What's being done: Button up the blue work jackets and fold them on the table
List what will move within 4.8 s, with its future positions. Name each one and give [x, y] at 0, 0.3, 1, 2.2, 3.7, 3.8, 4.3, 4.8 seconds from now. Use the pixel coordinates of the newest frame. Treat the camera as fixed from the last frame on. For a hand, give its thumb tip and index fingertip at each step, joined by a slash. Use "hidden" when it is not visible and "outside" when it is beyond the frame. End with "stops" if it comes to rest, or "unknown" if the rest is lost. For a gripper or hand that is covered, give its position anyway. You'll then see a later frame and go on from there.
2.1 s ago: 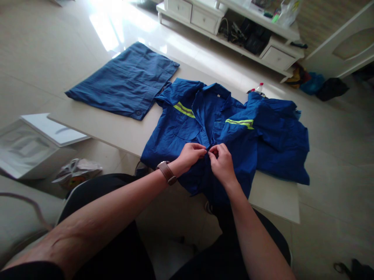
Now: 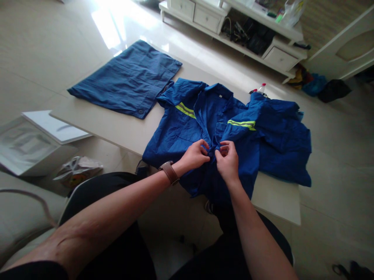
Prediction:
blue work jacket with yellow reflective stripes: [209, 138] [209, 139] [208, 141] [208, 142] [210, 145] [210, 145] [207, 147] [206, 146]
left hand: [207, 159]/[209, 150] [208, 159]/[210, 155] [213, 145]/[211, 153] [211, 156]/[216, 155] [211, 153]/[215, 147] [211, 155]/[217, 149] [206, 156]/[214, 154] [207, 154]/[210, 149]
right hand: [217, 150]/[220, 145] [223, 152]/[217, 152] [224, 160]/[216, 158] [218, 156]/[214, 149] [220, 155]/[217, 156] [219, 154]/[216, 155] [217, 156]/[214, 157] [213, 153]/[208, 154]

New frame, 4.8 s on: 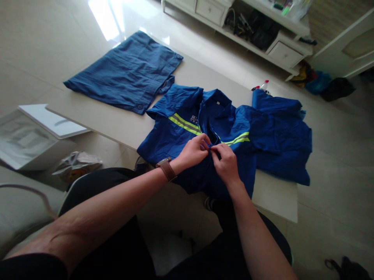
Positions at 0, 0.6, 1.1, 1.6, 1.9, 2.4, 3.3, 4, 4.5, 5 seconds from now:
left hand: [206, 151]/[210, 146] [209, 150]/[208, 144] [207, 148]/[202, 140] [209, 148]/[205, 142] [212, 148]/[206, 143] [213, 148]/[205, 143] [214, 150]/[209, 153] [214, 150]/[209, 150] [213, 150]/[208, 148] [215, 148]/[207, 154]

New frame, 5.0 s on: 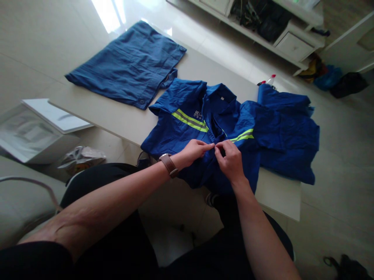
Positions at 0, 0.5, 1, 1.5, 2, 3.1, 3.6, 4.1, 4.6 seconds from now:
blue work jacket with yellow reflective stripes: [209, 139] [209, 138] [210, 138] [210, 144] [209, 149] [209, 153] stops
left hand: [219, 145]/[210, 151] [215, 145]/[210, 149] [216, 149]/[214, 152] [211, 161]/[207, 162] [208, 142]/[207, 140] [211, 144]/[214, 140] [211, 147]/[214, 143] [210, 145]/[214, 143] [213, 144]/[211, 140]
right hand: [217, 147]/[215, 150] [217, 146]/[215, 149] [218, 144]/[219, 147] [223, 148]/[223, 142] [225, 146]/[223, 144] [224, 144]/[224, 140] [218, 142]/[218, 142] stops

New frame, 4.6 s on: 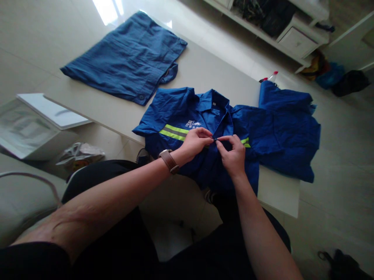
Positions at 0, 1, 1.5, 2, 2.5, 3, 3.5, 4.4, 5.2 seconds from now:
blue work jacket with yellow reflective stripes: [210, 152] [211, 152] [210, 157] [209, 160] stops
left hand: [214, 141]/[212, 137] [218, 146]/[216, 143] [212, 158]/[209, 158] [210, 141]/[214, 133] [207, 144]/[210, 140] [206, 141]/[210, 139] [206, 140]/[211, 139] [210, 141]/[217, 139] [215, 140]/[213, 135]
right hand: [218, 141]/[218, 141] [223, 137]/[223, 139] [222, 140]/[223, 136] [221, 138]/[221, 137] [219, 139]/[220, 138] [219, 140]/[219, 139] [219, 140]/[219, 140] [218, 142]/[218, 142] [220, 141]/[220, 142]

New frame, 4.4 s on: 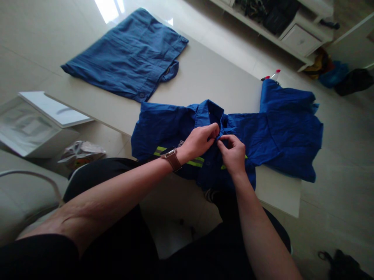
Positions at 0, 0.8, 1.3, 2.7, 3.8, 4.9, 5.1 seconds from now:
left hand: [211, 140]/[217, 138] [215, 139]/[214, 134] [217, 139]/[213, 134] [218, 140]/[217, 142] [219, 139]/[219, 141] [198, 122]/[197, 124] [180, 119]/[179, 108]
right hand: [219, 141]/[218, 141] [220, 139]/[221, 141] [220, 141]/[219, 142] [219, 142]/[217, 143] [222, 139]/[229, 138] [236, 137]/[235, 136] [236, 139]/[233, 136]

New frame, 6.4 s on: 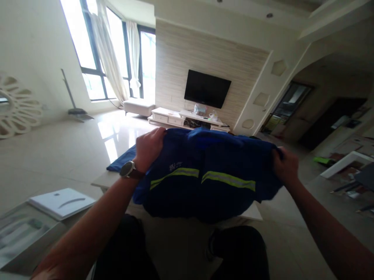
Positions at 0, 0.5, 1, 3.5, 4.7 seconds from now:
blue work jacket with yellow reflective stripes: [202, 183] [202, 216] [188, 177] [183, 183] [186, 183]
left hand: [162, 134]/[163, 135] [123, 162]/[126, 160] [175, 127]/[171, 125] unknown
right hand: [268, 148]/[265, 154] [295, 188]/[294, 187] [230, 138]/[236, 140] [210, 199]/[205, 191] unknown

